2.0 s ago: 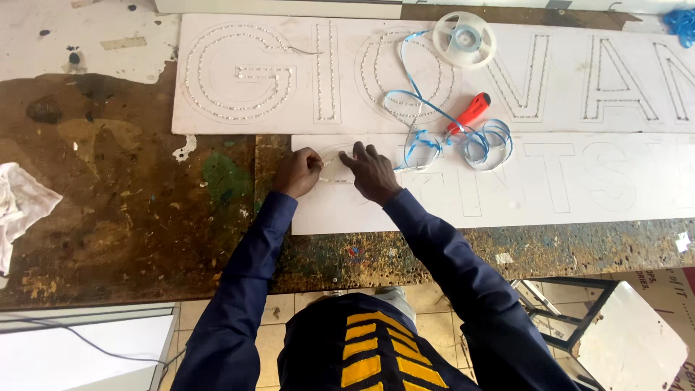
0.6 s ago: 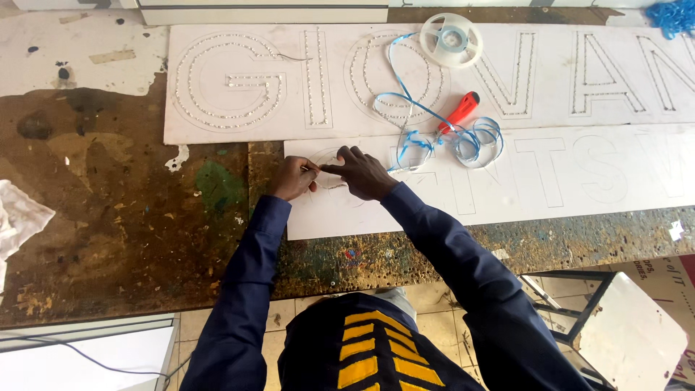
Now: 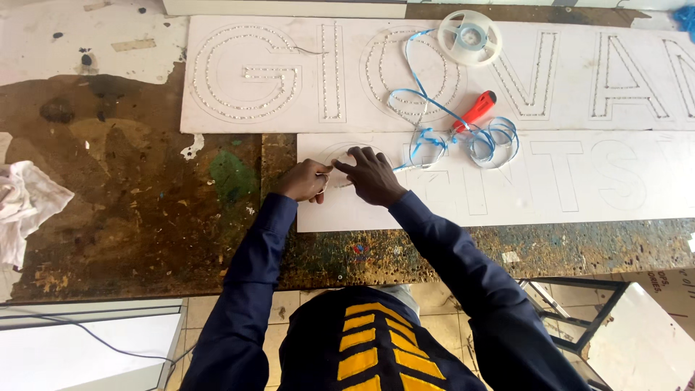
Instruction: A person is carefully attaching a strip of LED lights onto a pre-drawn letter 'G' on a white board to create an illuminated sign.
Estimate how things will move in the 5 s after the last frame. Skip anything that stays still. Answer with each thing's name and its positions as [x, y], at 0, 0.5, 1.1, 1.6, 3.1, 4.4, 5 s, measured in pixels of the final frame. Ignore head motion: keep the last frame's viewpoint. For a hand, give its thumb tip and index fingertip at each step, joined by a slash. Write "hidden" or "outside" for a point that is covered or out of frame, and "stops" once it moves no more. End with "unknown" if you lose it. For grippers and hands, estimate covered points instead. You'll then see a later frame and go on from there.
right hand: [351, 178]/[334, 164] [336, 195]/[329, 191] [334, 214]/[334, 215] [330, 186]/[341, 171] [334, 204]/[333, 195] [333, 210]/[328, 192] [335, 212]/[330, 192]

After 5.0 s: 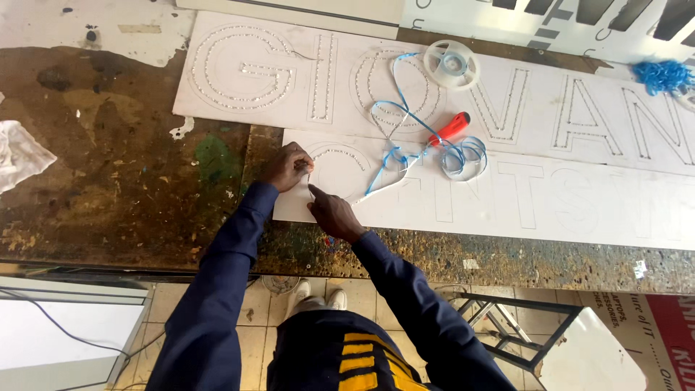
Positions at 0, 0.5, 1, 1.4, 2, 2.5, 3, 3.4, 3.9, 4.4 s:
white LED strip with blue backing: [393, 155] [392, 156] [395, 155] [392, 156] [391, 156] [392, 157] [435, 155] stops
right hand: [311, 205]/[309, 186] [312, 204]/[310, 185] [314, 205]/[311, 187] [314, 205]/[312, 187] [331, 203]/[326, 188] [349, 209]/[345, 199] [477, 154]/[473, 143] [321, 192]/[318, 188] [318, 195]/[318, 196] [318, 198]/[322, 197]

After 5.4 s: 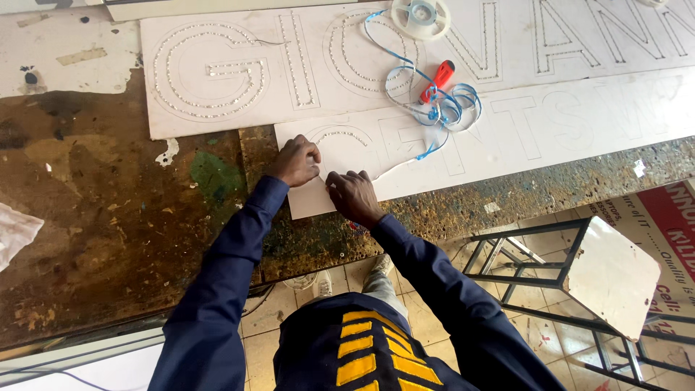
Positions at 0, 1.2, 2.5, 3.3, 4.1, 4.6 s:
left hand: [316, 171]/[316, 166] [315, 173]/[319, 149] [335, 167]/[344, 139] [340, 167]/[349, 140] [326, 153]/[336, 128] [313, 177]/[312, 174]
right hand: [331, 189]/[331, 185] [338, 185]/[330, 171] [359, 154]/[353, 123] [375, 160]/[367, 134] [360, 160]/[356, 135] [331, 208]/[331, 196]

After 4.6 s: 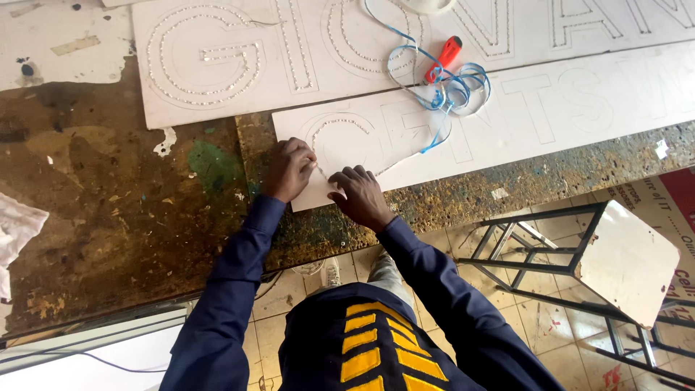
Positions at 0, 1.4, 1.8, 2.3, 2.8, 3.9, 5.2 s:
left hand: [313, 165]/[312, 162] [334, 199]/[321, 172] [315, 164]/[316, 160] [326, 174]/[326, 172] [326, 176]/[325, 172] [322, 169]/[319, 165] [324, 184]/[327, 170]
right hand: [331, 197]/[330, 184] [339, 178]/[338, 178] [335, 190]/[337, 188] [339, 180]/[340, 178] [343, 183]/[342, 180] [349, 176]/[348, 175] [348, 177]/[346, 173]

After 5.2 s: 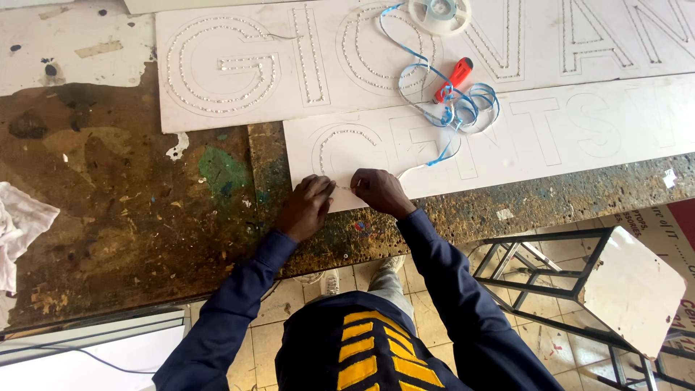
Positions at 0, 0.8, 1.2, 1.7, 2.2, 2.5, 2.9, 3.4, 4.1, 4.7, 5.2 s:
left hand: [331, 196]/[335, 183] [348, 215]/[339, 189] [357, 218]/[342, 189] [353, 215]/[348, 188] [351, 187]/[346, 185] [356, 186]/[344, 179] [361, 184]/[349, 178] [369, 186]/[356, 174] [376, 183]/[363, 170] [380, 174]/[365, 170] [381, 177]/[365, 168]
right hand: [356, 191]/[353, 187] [357, 189]/[353, 186] [356, 188]/[355, 184] [378, 183]/[374, 181] [376, 184]/[374, 181] [377, 187]/[376, 183] [376, 184]/[375, 182] [378, 181]/[382, 178] [379, 175]/[382, 173] [395, 154]/[394, 153] [393, 155]/[398, 154]

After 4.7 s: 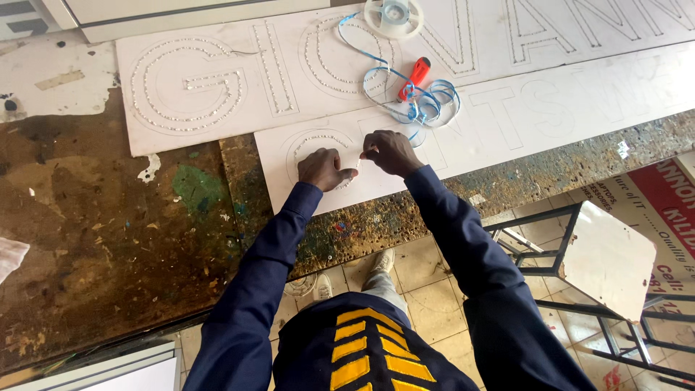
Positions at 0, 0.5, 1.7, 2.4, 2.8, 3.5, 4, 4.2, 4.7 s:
left hand: [354, 173]/[339, 171] [355, 176]/[339, 169] [362, 164]/[355, 157] [365, 158]/[359, 147] [365, 157]/[363, 152] [361, 158]/[361, 142] [362, 156]/[362, 142] [361, 149]/[358, 132] [354, 147]/[355, 128]
right hand: [366, 153]/[365, 152] [365, 154]/[370, 153] [365, 151]/[370, 151] [371, 156]/[375, 150] [372, 155]/[371, 154] [365, 165]/[365, 163] [367, 177]/[358, 175] stops

